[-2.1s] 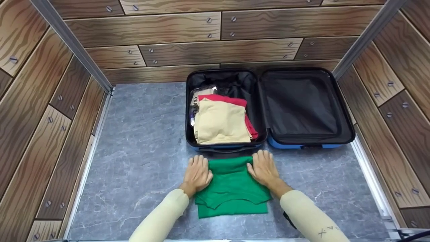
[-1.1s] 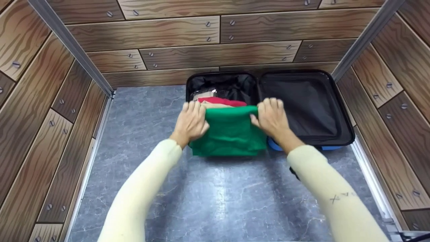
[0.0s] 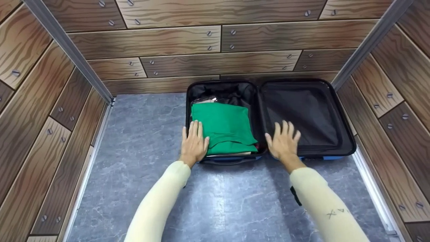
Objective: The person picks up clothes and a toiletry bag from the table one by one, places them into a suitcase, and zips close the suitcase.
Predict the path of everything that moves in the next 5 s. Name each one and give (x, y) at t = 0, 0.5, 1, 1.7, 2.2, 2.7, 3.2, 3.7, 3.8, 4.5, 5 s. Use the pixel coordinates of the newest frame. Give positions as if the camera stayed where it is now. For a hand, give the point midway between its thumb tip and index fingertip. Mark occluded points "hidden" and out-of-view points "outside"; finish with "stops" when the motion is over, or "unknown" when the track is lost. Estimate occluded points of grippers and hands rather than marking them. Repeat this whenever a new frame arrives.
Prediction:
blue hard-shell suitcase: (263, 120) (263, 120) (263, 120) (264, 121) (263, 119) (264, 114) (247, 114) (229, 113) stops
left hand: (212, 132) (212, 136) (193, 148) (194, 150) (194, 151) (194, 150) (193, 151) (180, 152) (175, 150) (221, 126) (221, 127)
right hand: (275, 132) (281, 139) (339, 151) (352, 154) (359, 139) (347, 109) (272, 115) unknown

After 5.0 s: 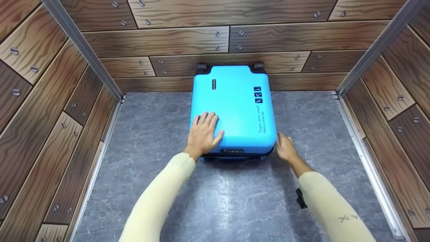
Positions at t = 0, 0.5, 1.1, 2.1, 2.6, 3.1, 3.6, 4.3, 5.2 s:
right hand: (280, 138) (279, 140) (279, 139) (282, 149) (281, 153) (281, 157) (279, 164) (273, 167) (264, 168)

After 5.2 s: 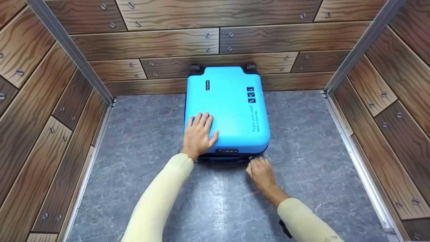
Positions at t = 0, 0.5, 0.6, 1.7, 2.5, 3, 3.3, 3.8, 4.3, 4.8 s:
left hand: (221, 127) (221, 127) (221, 126) (221, 127) (221, 128) (221, 128) (209, 137) (222, 164) (228, 165) (228, 169)
right hand: (258, 167) (256, 166) (255, 165) (254, 167) (255, 170) (247, 172) (240, 168) (229, 168) (230, 169) (233, 169)

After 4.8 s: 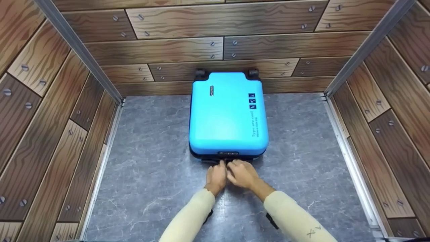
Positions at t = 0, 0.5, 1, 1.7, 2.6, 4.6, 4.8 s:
right hand: (234, 170) (229, 149) (230, 147) (230, 148) (231, 148) (230, 147) (226, 147)

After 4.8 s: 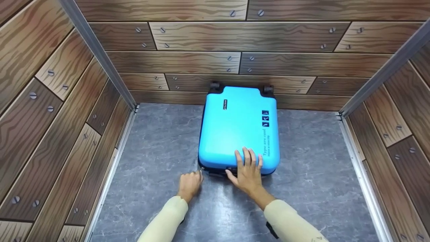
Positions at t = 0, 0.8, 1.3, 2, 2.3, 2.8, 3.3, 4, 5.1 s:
blue hard-shell suitcase: (239, 130) (239, 130) (243, 134) (243, 136) (244, 137) (251, 142) (250, 143) (249, 143) (248, 149)
left hand: (206, 177) (209, 176) (209, 181) (205, 178) (207, 176) (220, 190) (215, 186) (211, 180) (213, 175)
right hand: (237, 162) (213, 148) (213, 154) (212, 158) (213, 159) (224, 170) (223, 163) (224, 168) (232, 180)

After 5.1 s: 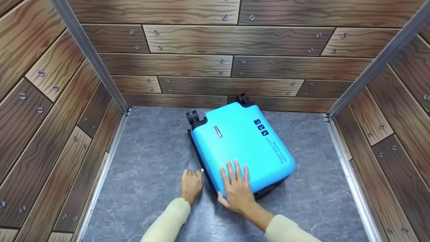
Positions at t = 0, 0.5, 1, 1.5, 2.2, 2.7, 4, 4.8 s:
blue hard-shell suitcase: (241, 150) (242, 150) (243, 152) (251, 144) (255, 143) (255, 142) (253, 148) (253, 142)
left hand: (207, 176) (204, 173) (194, 167) (212, 180) (225, 185) (226, 185) (209, 172) (216, 181)
right hand: (226, 180) (225, 176) (251, 184) (279, 168) (240, 166) (224, 162) (233, 177) (287, 164)

